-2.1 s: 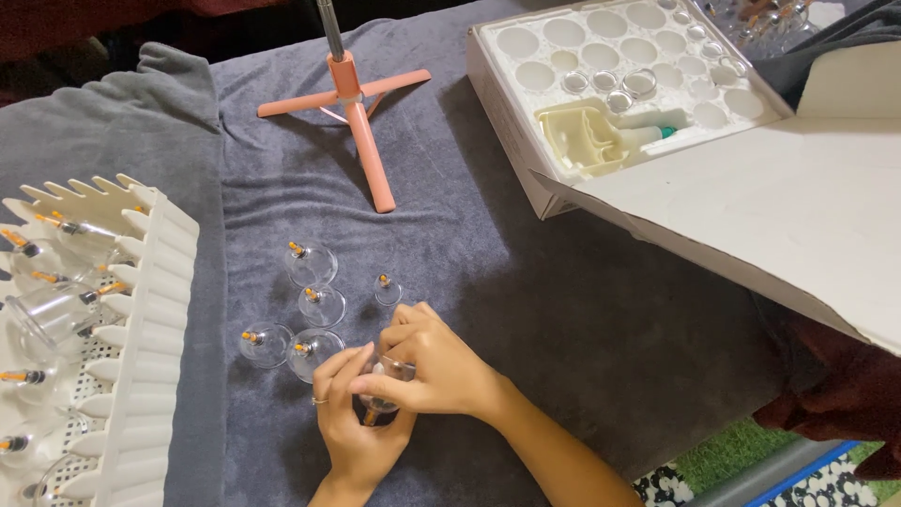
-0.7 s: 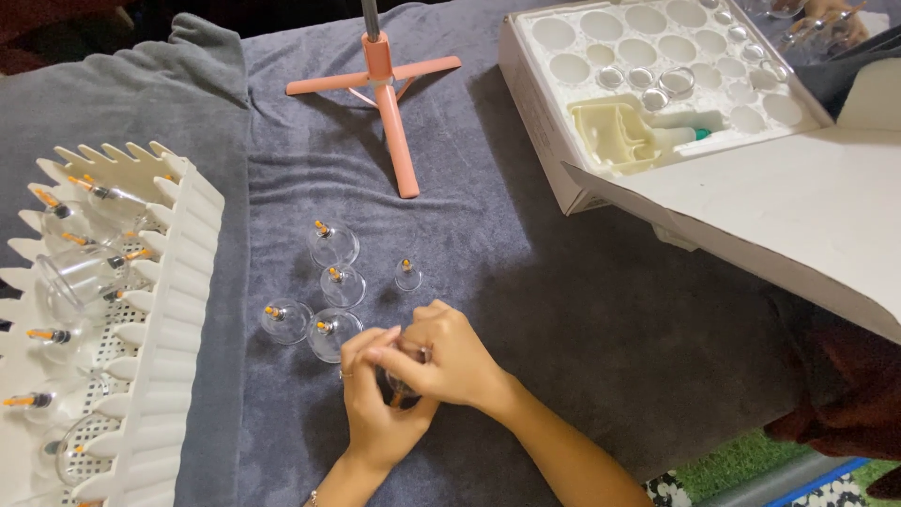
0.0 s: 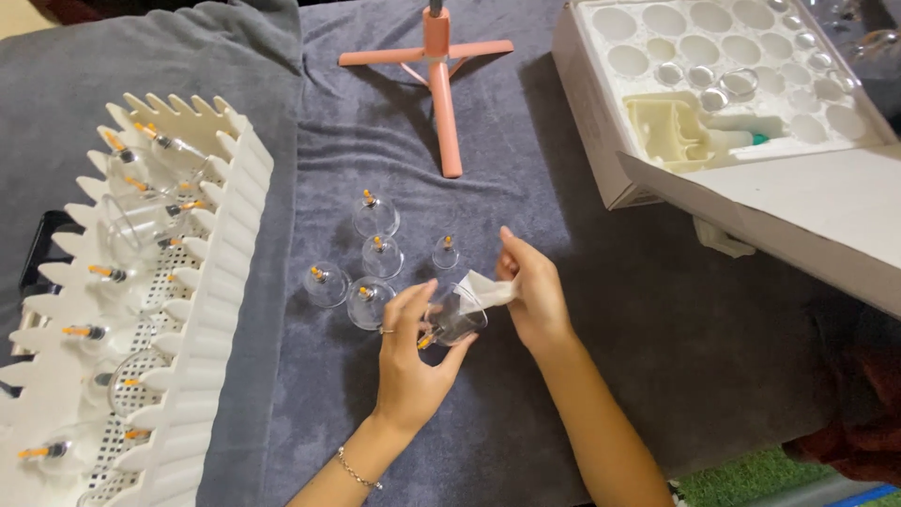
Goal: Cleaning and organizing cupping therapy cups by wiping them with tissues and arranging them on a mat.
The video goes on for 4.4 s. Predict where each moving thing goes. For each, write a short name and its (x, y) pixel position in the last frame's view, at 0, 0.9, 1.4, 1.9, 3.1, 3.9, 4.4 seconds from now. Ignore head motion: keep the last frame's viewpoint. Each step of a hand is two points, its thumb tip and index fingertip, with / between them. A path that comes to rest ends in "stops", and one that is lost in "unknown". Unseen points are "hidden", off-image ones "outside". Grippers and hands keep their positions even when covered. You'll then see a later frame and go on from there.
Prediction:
clear cupping cup with orange valve: (453, 318) (433, 289) stops
large clear cupping cup with orange valve: (142, 221) (142, 221) (142, 221) (142, 221) hidden hidden (153, 173)
white tissue: (484, 292) (499, 285) (504, 285) (498, 284) (500, 279) (493, 276) (541, 295)
left hand: (470, 338)/(433, 286) (432, 311)/(412, 286) (399, 288)/(373, 244) (126, 258)/(135, 193) (199, 219)/(218, 201) unknown
right hand: (510, 236)/(512, 265) (527, 229)/(532, 252) (531, 230)/(539, 253) (524, 233)/(534, 256) (528, 230)/(542, 250) (521, 222)/(533, 253) (547, 214)/(538, 245)

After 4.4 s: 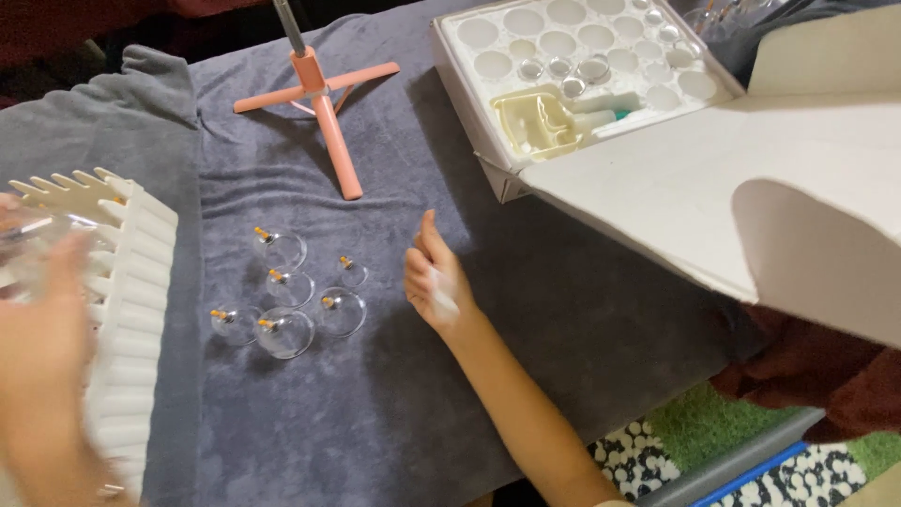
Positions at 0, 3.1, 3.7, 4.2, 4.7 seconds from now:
large clear cupping cup with orange valve: (42, 251) (120, 204) (199, 189) (390, 222) (391, 225)
white tissue: (442, 296) hidden (340, 313) (433, 245) (415, 223)
left hand: (69, 245)/(70, 280) (157, 201)/(105, 173) (244, 178)/(205, 151) (373, 194)/(389, 189) (368, 194)/(389, 191)

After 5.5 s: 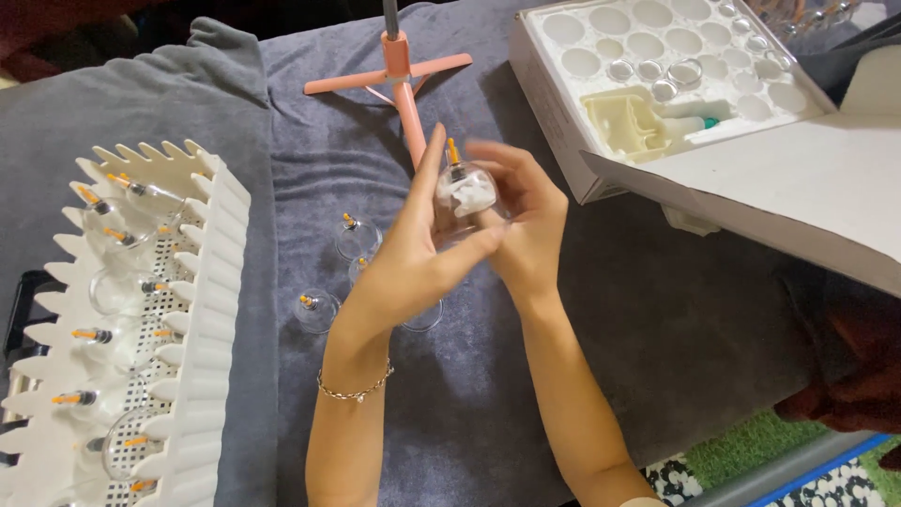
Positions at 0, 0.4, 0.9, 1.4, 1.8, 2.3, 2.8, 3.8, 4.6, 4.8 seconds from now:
large clear cupping cup with orange valve: (466, 194) (467, 206) (479, 206) (419, 182) (331, 188) (291, 269) stops
white tissue: (472, 193) (466, 203) (479, 203) (450, 221) (471, 181) (453, 192) (435, 203) (448, 203) stops
left hand: (490, 238)/(446, 134) (489, 264)/(468, 135) (526, 250)/(493, 155) (448, 172)/(429, 130) (357, 185)/(315, 148) (305, 255)/(272, 222) (137, 209)/(110, 232) (64, 257)/(55, 278) (107, 268)/(121, 314) (93, 268)/(104, 311)
right hand: (460, 215)/(472, 147) (455, 210)/(478, 169) (485, 202)/(497, 179) (431, 208)/(442, 140) (460, 206)/(433, 160) (442, 204)/(433, 179) (473, 171)/(467, 162) (479, 190)/(475, 182) stops

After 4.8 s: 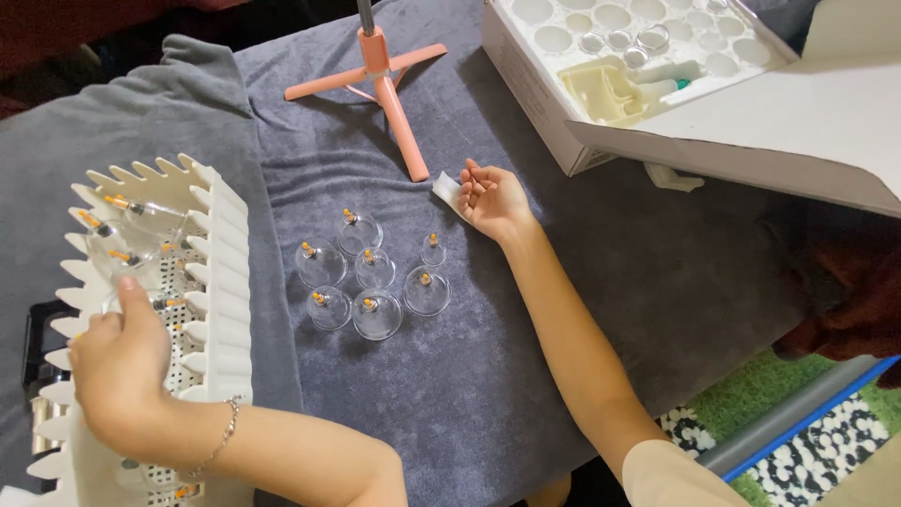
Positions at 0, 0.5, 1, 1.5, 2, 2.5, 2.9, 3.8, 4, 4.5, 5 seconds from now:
clear cupping cup with orange valve: hidden (186, 238) (426, 121) (468, 145) (450, 203) (449, 225) (456, 216) (436, 183) (396, 176) (398, 185) (409, 186)
white tissue: (448, 192) (448, 191) (438, 169) (478, 160) (443, 177) (445, 231) (459, 218) (442, 176) (398, 174) (399, 182) (414, 182)
left hand: (124, 284)/(136, 328) (220, 250)/(144, 213) (440, 188)/(375, 100) (465, 199)/(442, 108) (475, 221)/(444, 172) (463, 243)/(457, 190) (447, 229)/(455, 190) (432, 217)/(414, 155) (394, 214)/(372, 154) (395, 226)/(372, 166) (409, 224)/(382, 162)
right hand: (477, 177)/(469, 163) (468, 201)/(463, 186) (438, 183)/(427, 165) (470, 172)/(457, 147) (439, 190)/(469, 152) (446, 216)/(423, 161) (454, 232)/(426, 172) (457, 182)/(435, 143) (465, 153)/(426, 164) (434, 182)/(420, 177) (447, 172)/(444, 167)

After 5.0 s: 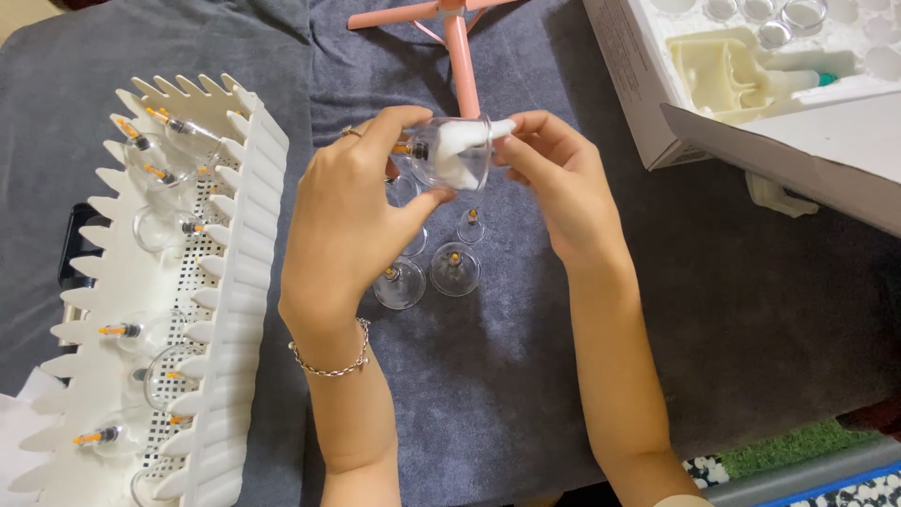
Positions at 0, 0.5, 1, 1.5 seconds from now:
clear cupping cup with orange valve: (453, 154) (447, 150) (468, 149) (489, 174)
white tissue: (462, 148) (454, 147) (484, 146) (573, 173)
left hand: (445, 198)/(427, 118) (428, 194)/(425, 119) (454, 192)/(439, 121) (470, 205)/(462, 152)
right hand: (504, 143)/(501, 135) (469, 221)/(450, 186) (488, 175)/(475, 142) (621, 154)/(630, 139)

